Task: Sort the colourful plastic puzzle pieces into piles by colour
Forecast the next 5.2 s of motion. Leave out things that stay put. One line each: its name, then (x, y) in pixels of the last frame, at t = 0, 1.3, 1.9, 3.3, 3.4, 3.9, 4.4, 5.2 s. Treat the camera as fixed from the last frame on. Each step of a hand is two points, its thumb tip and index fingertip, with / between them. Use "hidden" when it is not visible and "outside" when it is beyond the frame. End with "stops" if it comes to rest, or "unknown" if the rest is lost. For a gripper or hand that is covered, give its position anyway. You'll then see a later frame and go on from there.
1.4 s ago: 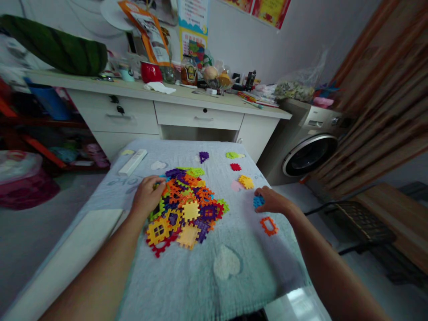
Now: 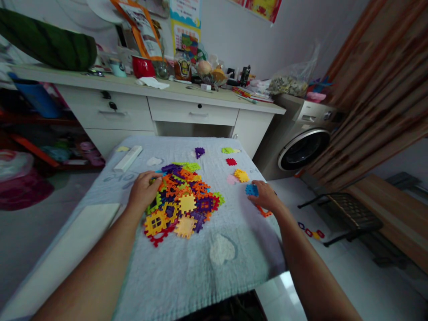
orange puzzle piece: hidden hidden (199, 191) (260, 210) (260, 211) (262, 210) (259, 214) (259, 214)
right hand: (251, 197)/(252, 185) (247, 207)/(246, 198) (202, 197)/(199, 190) (257, 212)/(257, 204) (258, 213)/(257, 206) (261, 209)/(259, 204) (253, 196)/(254, 186) (240, 192)/(242, 179)

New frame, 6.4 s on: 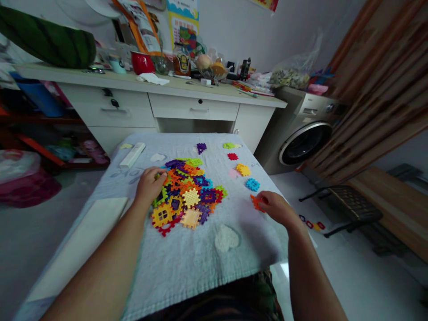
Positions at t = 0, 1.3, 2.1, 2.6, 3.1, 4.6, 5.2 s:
yellow puzzle piece: hidden hidden (229, 166) (239, 169) stops
orange puzzle piece: hidden hidden hidden hidden hidden (257, 181) (264, 200)
right hand: (261, 203)/(258, 205) (207, 179)/(202, 172) (234, 165)/(233, 162) (241, 166)/(241, 163) (198, 178)/(197, 171) (259, 177)/(260, 175) (268, 192)/(268, 192)

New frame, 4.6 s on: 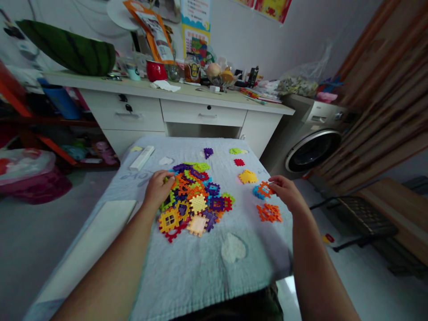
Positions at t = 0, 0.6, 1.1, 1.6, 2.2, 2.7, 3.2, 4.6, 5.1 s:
orange puzzle piece: (265, 189) (272, 208) stops
purple puzzle piece with cutout: (213, 189) (213, 189) (213, 189) (216, 181) (212, 163) (210, 154) (209, 155) (213, 162) (214, 161)
right hand: (268, 185)/(268, 182) (277, 201)/(276, 200) (218, 192)/(216, 184) (221, 181)/(219, 177) unknown

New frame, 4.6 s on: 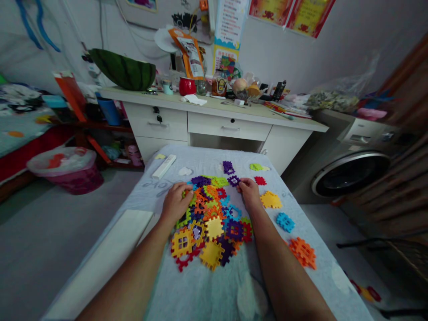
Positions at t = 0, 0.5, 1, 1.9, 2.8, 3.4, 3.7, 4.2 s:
purple puzzle piece with cutout: (233, 180) (234, 179) (235, 178) (234, 179) (234, 179) (234, 164) (228, 167) (228, 167)
right hand: (239, 183)/(240, 182) (240, 183)/(241, 181) (240, 182)/(242, 181) (239, 183)/(241, 181) (240, 184)/(241, 182) (238, 169)/(239, 167) (235, 171)/(235, 169) (237, 180)/(237, 177)

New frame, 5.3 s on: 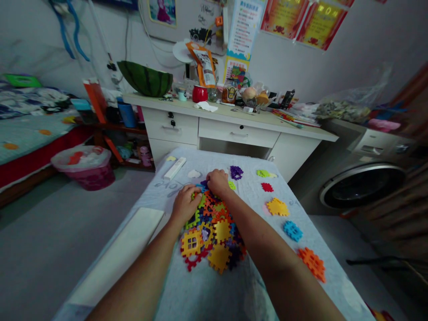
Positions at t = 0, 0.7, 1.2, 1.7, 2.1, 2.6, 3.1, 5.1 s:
purple puzzle piece: (207, 184) (229, 170) stops
lime green puzzle piece: (223, 185) (223, 185) (219, 182) (215, 179) (220, 174) (254, 174) (258, 173) hidden
right hand: (210, 181)/(207, 180) (230, 171)/(231, 169) (223, 179)/(221, 177) (218, 180)/(216, 181) (224, 173)/(222, 173) (258, 172)/(258, 173) (258, 170)/(260, 169) unknown

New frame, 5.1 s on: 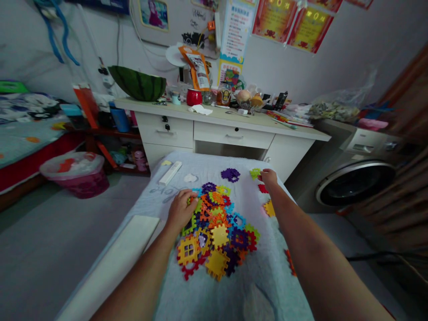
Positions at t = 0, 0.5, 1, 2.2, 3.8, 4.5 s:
lime green puzzle piece: (224, 190) (224, 190) (222, 190) (223, 190) (255, 173) (255, 173)

